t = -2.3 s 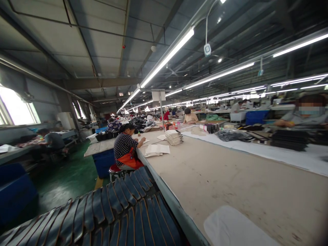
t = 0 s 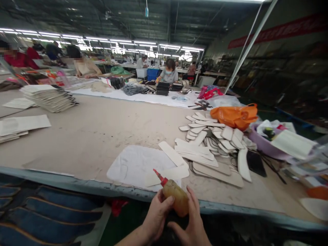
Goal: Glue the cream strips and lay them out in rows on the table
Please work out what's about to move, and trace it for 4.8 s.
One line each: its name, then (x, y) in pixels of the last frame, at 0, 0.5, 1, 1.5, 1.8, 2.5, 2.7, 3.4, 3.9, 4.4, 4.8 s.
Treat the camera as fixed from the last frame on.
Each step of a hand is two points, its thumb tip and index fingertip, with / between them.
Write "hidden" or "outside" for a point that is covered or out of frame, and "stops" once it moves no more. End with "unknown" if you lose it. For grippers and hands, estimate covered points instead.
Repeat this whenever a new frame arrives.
amber glue bottle with red nozzle: (174, 195) (183, 192) (166, 191) (171, 190) (171, 189) (196, 188) (205, 186) (171, 189) (172, 197) (203, 192) (190, 193)
left hand: (173, 198)/(174, 187) (145, 188)/(148, 185) stops
right hand: (175, 219)/(187, 194) (184, 202)/(193, 189) (168, 199)/(172, 187) (172, 198)/(178, 187) (171, 198)/(177, 186) (196, 193)/(203, 186) (205, 191)/(213, 186) (171, 196)/(177, 184) (174, 204)/(179, 191) (202, 197)/(210, 190) (191, 200)/(200, 190)

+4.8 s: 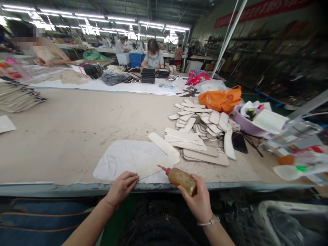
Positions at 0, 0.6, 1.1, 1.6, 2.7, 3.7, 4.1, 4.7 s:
amber glue bottle with red nozzle: (180, 180) (175, 177) (164, 184) (182, 172) (193, 165) (160, 181) (172, 179) (197, 168)
cream strip: (156, 166) (156, 165) (157, 164) (157, 164) (157, 164) (156, 162) (155, 163) (132, 149)
left hand: (136, 181)/(139, 179) (136, 181)/(138, 179) (137, 182)/(138, 179) (137, 181)/(139, 179) (138, 181)/(140, 178) (137, 181)/(139, 179) (137, 180)/(139, 178) (111, 139)/(111, 140)
right hand: (181, 186)/(189, 176) (176, 183)/(182, 173) (164, 192)/(169, 179) (181, 178)/(188, 169) (192, 169)/(199, 162) (160, 189)/(166, 176) (173, 185)/(180, 173) (203, 170)/(196, 169)

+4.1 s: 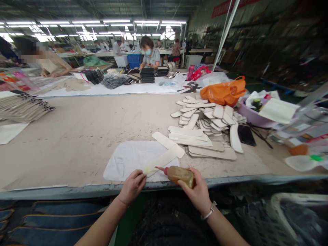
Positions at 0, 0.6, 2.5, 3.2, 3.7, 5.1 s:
amber glue bottle with red nozzle: (179, 176) (203, 164) (200, 166) (198, 164) (198, 165) (195, 164)
cream strip: (161, 161) (138, 149) (103, 123) (119, 122) (124, 115) (121, 118)
left hand: (145, 179)/(147, 177) (117, 141)/(117, 142) (84, 135)/(81, 138) (117, 132)/(117, 134) (124, 125)/(123, 123) (135, 170)/(131, 166)
right hand: (181, 182)/(187, 170) (210, 166)/(202, 165) (204, 166)/(202, 164) (201, 166)/(202, 164) (203, 166)/(202, 163) (200, 166)/(200, 161)

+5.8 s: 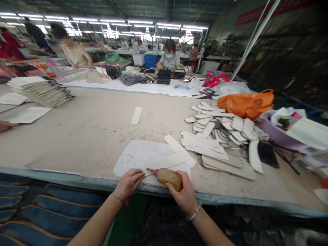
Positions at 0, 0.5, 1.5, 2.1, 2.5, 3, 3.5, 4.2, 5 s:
amber glue bottle with red nozzle: (169, 178) (172, 174) (178, 174) (192, 169) (168, 177) (182, 179) (187, 177) (200, 170) (203, 168)
right hand: (169, 184)/(175, 173) (172, 179)/(177, 171) (178, 178)/(185, 170) (191, 173)/(199, 167) (168, 183)/(174, 172) (182, 183)/(189, 174) (187, 182)/(195, 173) (200, 173)/(208, 167) (204, 170)/(212, 165)

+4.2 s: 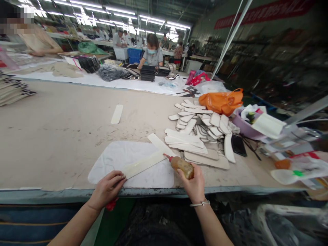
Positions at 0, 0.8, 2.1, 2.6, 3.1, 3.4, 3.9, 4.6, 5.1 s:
amber glue bottle with red nozzle: (181, 167) (185, 164) (186, 165) (182, 170) (154, 179) (157, 179) (192, 169) (196, 171) (195, 170)
cream strip: (145, 164) (145, 164) (146, 163) (146, 162) (145, 163) (145, 162) (146, 164) (149, 162) (145, 154)
left hand: (125, 180)/(127, 178) (126, 180)/(127, 178) (125, 180)/(127, 178) (124, 179)/(126, 177) (123, 180)/(126, 179) (123, 180)/(126, 179) (127, 179)/(128, 182) (128, 179)/(128, 182) (124, 161)/(123, 162)
right hand: (181, 170)/(189, 163) (185, 167)/(192, 161) (185, 167)/(193, 161) (184, 172)/(190, 166) (155, 184)/(161, 172) (158, 183)/(165, 172) (199, 171)/(194, 170) (203, 173)/(196, 171) (203, 173)/(196, 171)

